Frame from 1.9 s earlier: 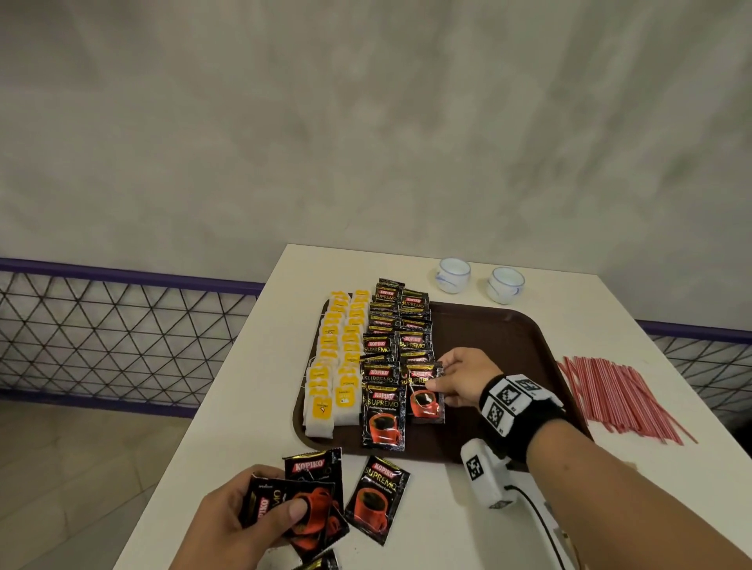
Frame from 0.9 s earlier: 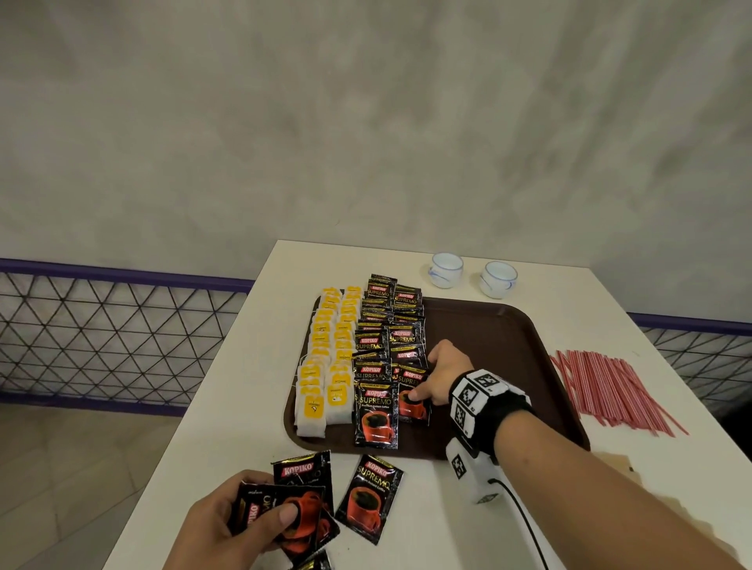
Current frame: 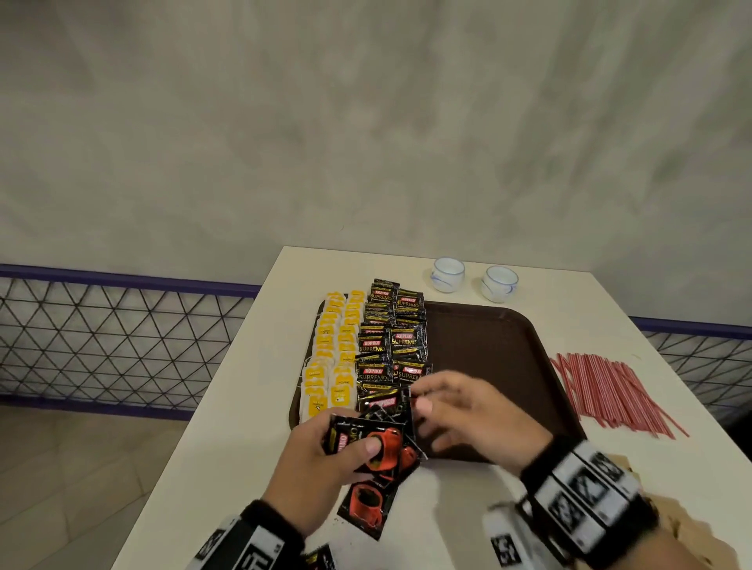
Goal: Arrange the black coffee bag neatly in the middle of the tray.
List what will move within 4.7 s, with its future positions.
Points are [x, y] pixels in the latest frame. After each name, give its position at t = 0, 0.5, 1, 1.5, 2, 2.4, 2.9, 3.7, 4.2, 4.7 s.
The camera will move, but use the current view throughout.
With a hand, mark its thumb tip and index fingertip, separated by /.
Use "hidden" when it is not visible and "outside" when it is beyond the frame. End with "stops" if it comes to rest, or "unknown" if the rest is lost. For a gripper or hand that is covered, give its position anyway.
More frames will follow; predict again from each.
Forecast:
black coffee sachet: [387, 409] [445, 393] [422, 395] [419, 397] [422, 393] hidden hidden hidden hidden hidden
black coffee sachet: hidden [403, 460] [380, 465] [399, 466] [446, 440] [423, 414] [424, 415] [424, 415] [424, 415] hidden
black coffee sachet: [364, 445] [359, 449] [335, 458] [358, 455] [369, 453] [338, 468] [383, 455] [384, 418] stops
black coffee sachet: [370, 499] [370, 499] [370, 499] [370, 499] [370, 499] [370, 499] [370, 499] [382, 495] [439, 401] [432, 421]
black coffee sachet: hidden hidden hidden hidden hidden outside outside outside outside [387, 514]
left hand: [375, 445]/[368, 424] [370, 453]/[365, 430] [348, 462]/[343, 442] [365, 458]/[364, 438] [384, 462]/[380, 440] [350, 477]/[345, 454] [406, 474]/[376, 427] [380, 479]/[379, 443] outside/[392, 520] [396, 490]/[403, 476]
right hand: [414, 405]/[411, 390] [453, 411]/[444, 397] [436, 407]/[436, 402] [434, 385]/[445, 378] [462, 438]/[464, 423] [444, 411]/[445, 403] [401, 468]/[393, 444] [433, 427]/[450, 407] [451, 412]/[447, 412] [438, 430]/[456, 412]

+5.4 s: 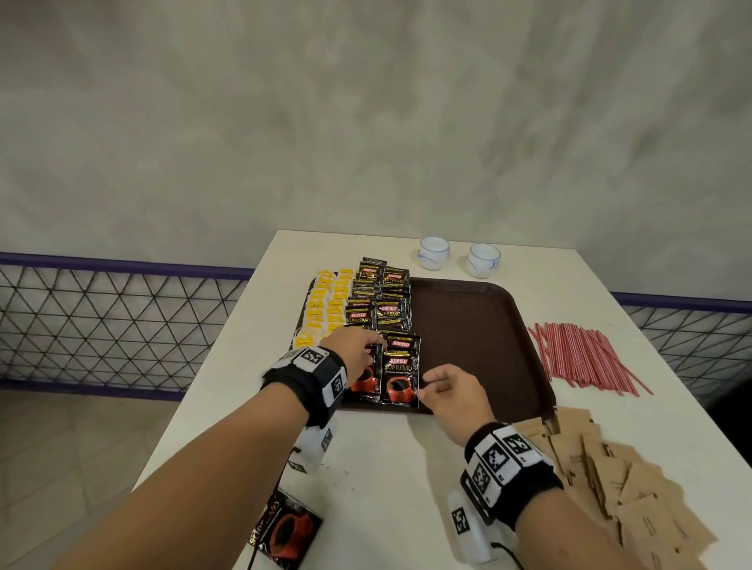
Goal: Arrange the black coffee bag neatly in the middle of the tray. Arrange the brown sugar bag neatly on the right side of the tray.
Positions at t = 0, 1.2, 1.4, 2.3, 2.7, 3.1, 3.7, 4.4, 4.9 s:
black coffee sachet: [283, 528] [401, 370] [398, 378] stops
bunch of brown sugar packets: hidden hidden hidden hidden hidden [623, 532] [608, 525] [634, 497] [508, 397]
left hand: [366, 358]/[384, 343] [323, 357]/[321, 338] [324, 357]/[321, 341] [344, 365]/[340, 342] [356, 375]/[354, 356] [546, 481]/[519, 432] [584, 560]/[577, 492] [566, 470]/[532, 426] [500, 390]/[504, 388]
right hand: [420, 390]/[423, 380] [416, 369]/[417, 363] [408, 380]/[417, 384] [408, 340]/[431, 332] [420, 358]/[444, 332] [715, 522]/[743, 477] outside/[621, 507] [657, 528]/[623, 474] [539, 414]/[532, 406]

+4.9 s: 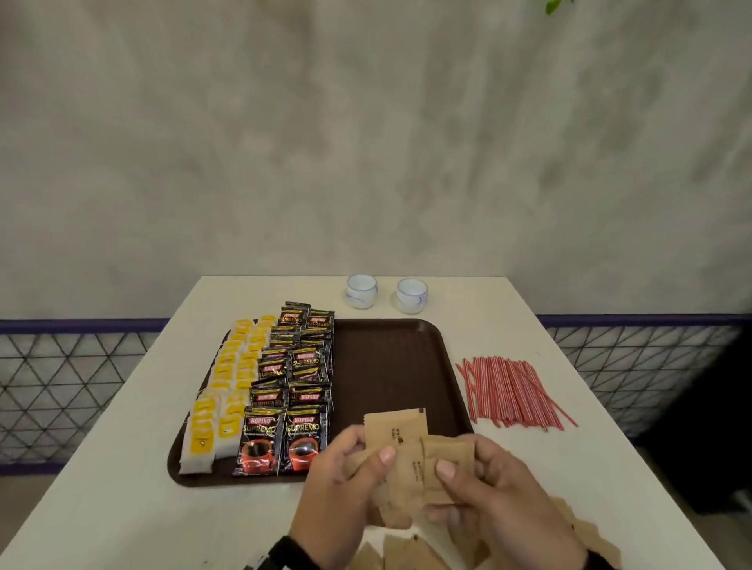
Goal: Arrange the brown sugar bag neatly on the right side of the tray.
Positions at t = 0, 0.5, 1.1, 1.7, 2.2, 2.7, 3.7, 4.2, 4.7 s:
bunch of brown sugar packets: [397, 461] hidden hidden [278, 346] [270, 331] [253, 331] [277, 337] [277, 355] [269, 355]
brown sugar packet: [448, 468] hidden hidden [333, 313] stops
brown sugar packet: hidden hidden hidden [282, 332] [344, 314] [339, 317] [307, 318] stops
brown sugar packet: hidden hidden hidden hidden hidden hidden hidden [365, 308] [352, 358]

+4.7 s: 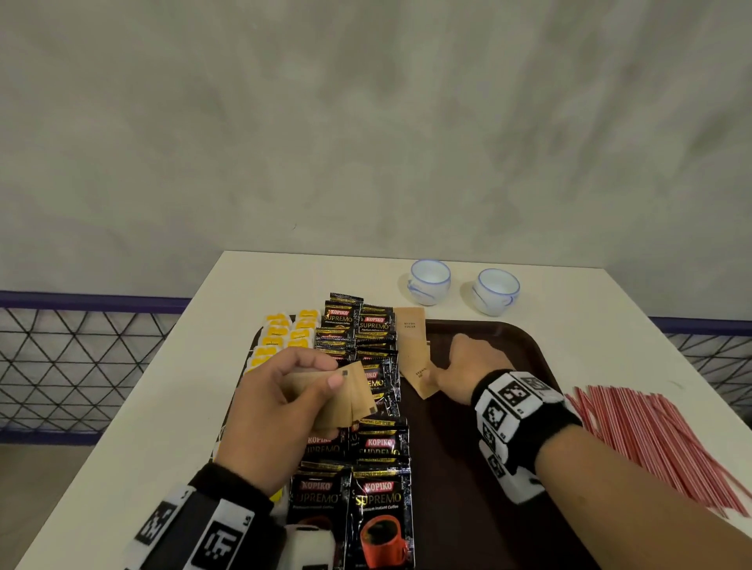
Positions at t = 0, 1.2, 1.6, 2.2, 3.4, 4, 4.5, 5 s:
bunch of brown sugar packets: [333, 396] [324, 403] [326, 400] [340, 389] [321, 400] [338, 377] hidden hidden
brown sugar packet: [423, 376] [421, 354] [413, 342] [412, 349] hidden hidden hidden hidden
brown sugar packet: hidden hidden hidden hidden hidden hidden [442, 351] [420, 367]
left hand: [339, 379]/[339, 376] [326, 385]/[328, 383] [329, 381]/[331, 381] [339, 375]/[342, 362] [317, 376]/[325, 366] [347, 384]/[352, 358] [357, 380]/[355, 375] [334, 385]/[331, 381]
right hand: [427, 367]/[453, 353] [428, 332]/[431, 336] [430, 320]/[425, 320] [390, 313]/[399, 307] [426, 343]/[424, 329] [393, 336]/[405, 338] [456, 342]/[458, 342] [422, 355]/[430, 349]

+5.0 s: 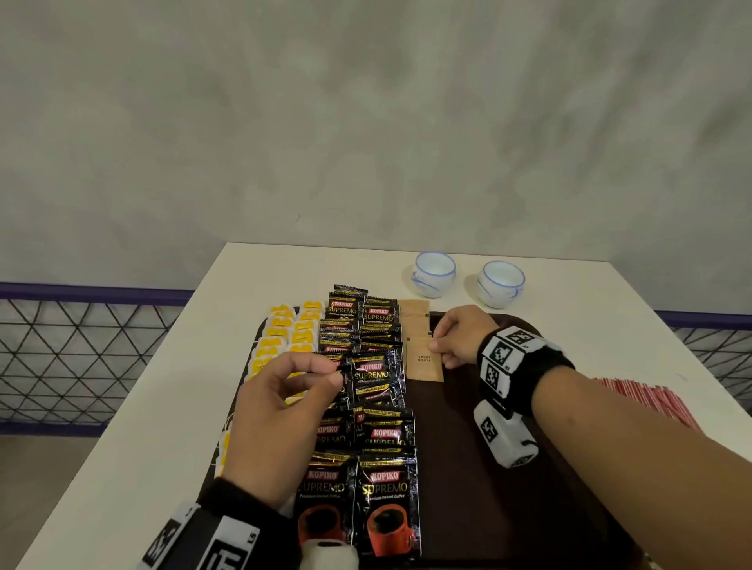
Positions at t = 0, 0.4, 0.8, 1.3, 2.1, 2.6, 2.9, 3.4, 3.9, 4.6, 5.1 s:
brown sugar packet: hidden hidden hidden hidden hidden [625, 549] [463, 387] [425, 374] [426, 378] [426, 378] hidden
brown sugar packet: hidden hidden hidden hidden hidden outside outside outside outside [421, 532] [430, 379]
brown sugar packet: hidden hidden hidden hidden outside outside outside [324, 566] [338, 554] [384, 478] [341, 503]
left hand: [340, 374]/[337, 371] [327, 384]/[325, 382] outside outside outside outside outside outside outside [389, 492]/[394, 495] [346, 517]/[349, 537]
right hand: [427, 346]/[435, 341] [441, 337]/[451, 326] outside outside outside [565, 480]/[568, 480] [469, 396]/[467, 393] [430, 382]/[437, 383] [431, 389]/[444, 386] [437, 523]/[432, 510] [445, 365]/[443, 356]

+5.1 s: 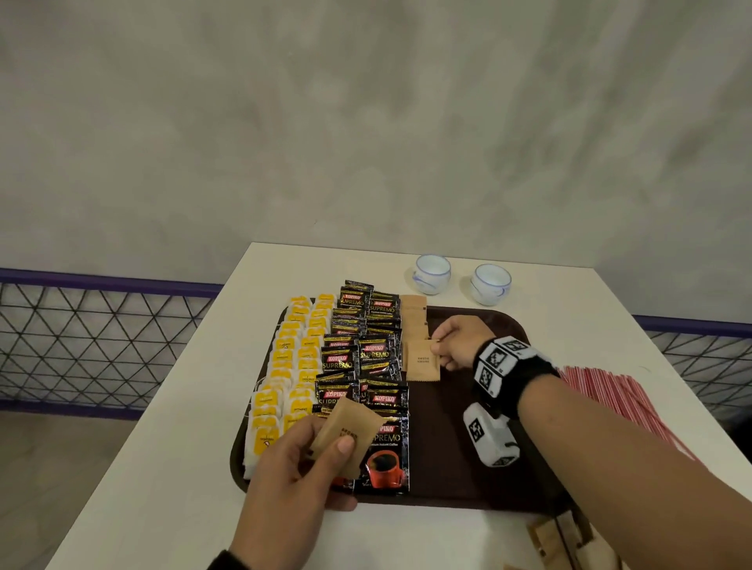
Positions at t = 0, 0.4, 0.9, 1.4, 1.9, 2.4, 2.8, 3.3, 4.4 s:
brown sugar packet: [348, 435] [343, 436] [372, 421] [440, 358] [417, 369] stops
left hand: [351, 444]/[353, 455] [349, 445]/[350, 451] [379, 432]/[380, 425] [446, 567]/[452, 568] outside outside [418, 562]/outside outside/[502, 552] outside
right hand: [437, 349]/[435, 341] [426, 349]/[431, 342] [390, 388]/[391, 383] [454, 361]/[441, 350] [420, 367]/[435, 348] [500, 399]/[510, 390] outside outside outside

